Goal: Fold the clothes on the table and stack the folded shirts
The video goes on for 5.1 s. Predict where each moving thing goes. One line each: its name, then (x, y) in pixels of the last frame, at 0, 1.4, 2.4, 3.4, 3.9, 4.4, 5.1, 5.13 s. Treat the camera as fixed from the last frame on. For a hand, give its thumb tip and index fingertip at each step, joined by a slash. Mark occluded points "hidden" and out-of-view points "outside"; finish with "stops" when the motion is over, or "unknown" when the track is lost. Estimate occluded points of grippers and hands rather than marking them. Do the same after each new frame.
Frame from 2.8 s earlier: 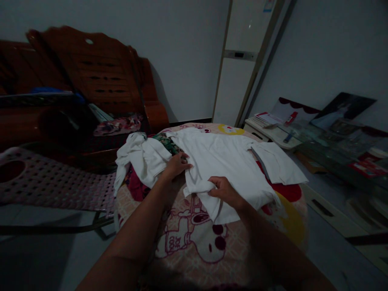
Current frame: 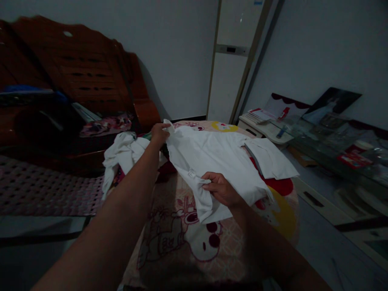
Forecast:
white T-shirt: (215, 164) (210, 174) (213, 173) (211, 180) (213, 179) (212, 177) (209, 172) (209, 171)
left hand: (169, 134)/(170, 128) (189, 166)/(191, 158) (190, 167)/(192, 161) (189, 168)/(191, 161) (191, 167)/(193, 159) (191, 169)/(191, 159) (189, 165)/(186, 157) (189, 165)/(186, 157)
right hand: (203, 190)/(201, 183) (237, 166)/(235, 166) (264, 182)/(269, 181) (238, 145)/(240, 144) (243, 138)/(242, 136) (231, 142)/(232, 139) (216, 177)/(215, 178) (213, 183)/(214, 186)

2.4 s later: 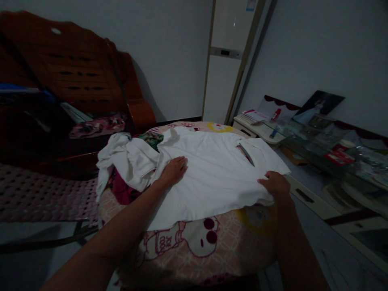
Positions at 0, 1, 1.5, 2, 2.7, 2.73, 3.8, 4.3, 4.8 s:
left hand: (186, 167)/(188, 161) (185, 168)/(187, 162) (188, 168)/(189, 160) (188, 170)/(187, 159) (185, 165)/(182, 157) (185, 166)/(183, 157) (184, 165)/(183, 158) (183, 166)/(183, 158) (181, 155)/(182, 148)
right hand: (259, 180)/(263, 179) (233, 145)/(235, 144) (238, 138)/(237, 137) (226, 142)/(227, 139) (212, 177)/(212, 178) (209, 183)/(210, 185) (215, 215)/(209, 215) (198, 182)/(196, 178) (201, 173)/(202, 163)

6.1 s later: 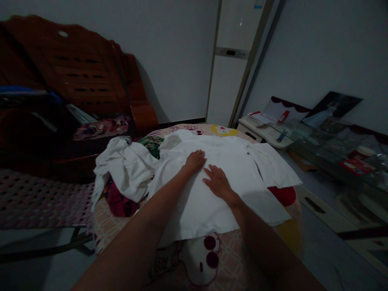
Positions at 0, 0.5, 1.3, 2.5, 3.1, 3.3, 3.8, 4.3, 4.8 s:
white T-shirt: (207, 182) (207, 182) (208, 182) (208, 183) (212, 184) (212, 184) (200, 186) (197, 186) (189, 186)
left hand: (205, 159)/(204, 155) (200, 160)/(200, 161) (201, 159)/(201, 158) (204, 165)/(202, 164) (204, 163)/(201, 164) (204, 163)/(201, 164) (206, 156)/(204, 164) (190, 159)/(193, 155) (186, 168)/(180, 160)
right hand: (204, 179)/(204, 170) (203, 179)/(203, 170) (204, 179)/(203, 170) (215, 171)/(212, 173) (261, 173)/(259, 172) (261, 173)/(259, 172) (212, 181)/(214, 180) (216, 175)/(215, 177) (225, 168)/(224, 170)

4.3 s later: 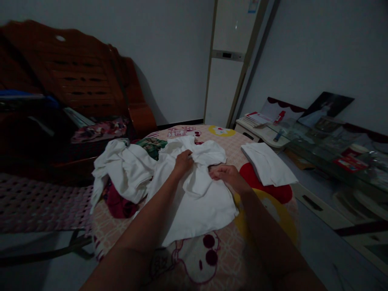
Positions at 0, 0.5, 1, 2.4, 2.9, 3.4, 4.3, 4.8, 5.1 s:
white T-shirt: (196, 186) (188, 186) (198, 187) (211, 182) (212, 183) (211, 183) (205, 181) (207, 184) (204, 181)
green patterned garment: (152, 146) (152, 146) (152, 146) (177, 159) (146, 141) (149, 147) stops
left hand: (189, 159)/(192, 155) (184, 168)/(178, 161) (203, 160)/(204, 155) (178, 154)/(179, 153) (148, 141)/(145, 139) (210, 163)/(210, 157) (198, 157)/(203, 151) (199, 159)/(206, 155) (196, 156)/(199, 153)
right hand: (214, 175)/(213, 177) (222, 167)/(222, 170) (226, 162)/(225, 161) (252, 161)/(255, 158) (251, 161)/(253, 158) (238, 160)/(241, 153) (222, 167)/(218, 162) (220, 167)/(213, 166) (231, 164)/(231, 159)

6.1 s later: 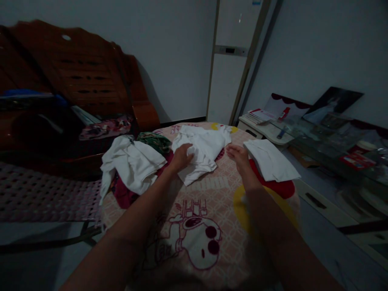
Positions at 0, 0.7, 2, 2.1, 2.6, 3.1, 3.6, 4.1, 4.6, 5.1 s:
white T-shirt: (201, 150) (201, 151) (202, 145) (203, 142) (211, 162) (209, 165) (213, 162) (213, 166) (213, 167) (212, 170)
left hand: (196, 154)/(193, 145) (192, 151)/(191, 155) (151, 129)/(154, 136) (154, 126)/(158, 133) (180, 165)/(175, 168) (179, 167)/(176, 176) (181, 161)/(186, 158) (182, 161)/(187, 157) (178, 158)/(184, 152) (174, 157)/(176, 156)
right hand: (228, 149)/(228, 146) (210, 165)/(211, 161) (237, 154)/(236, 153) (249, 144)/(250, 144) (235, 190)/(241, 191) unknown

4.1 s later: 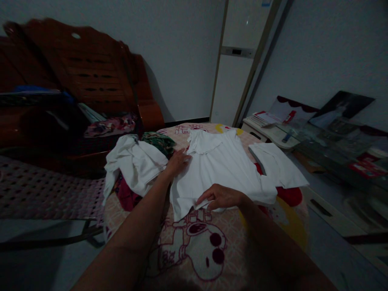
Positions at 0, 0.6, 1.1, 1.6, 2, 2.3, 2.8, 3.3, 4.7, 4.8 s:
white T-shirt: (218, 168) (217, 170) (217, 172) (216, 172) (213, 172) (214, 173) (215, 173) (211, 176) stops
left hand: (186, 162)/(191, 158) (182, 159)/(188, 153) (178, 158)/(180, 157) (191, 159)/(198, 157) unknown
right hand: (206, 211)/(197, 205) (193, 206)/(186, 202) (193, 224)/(180, 220) (189, 225)/(181, 219) (189, 223)/(182, 218) (175, 231)/(174, 219) (177, 218)/(176, 219) (172, 222)/(170, 219) (167, 204)/(160, 206) (164, 205)/(157, 208)

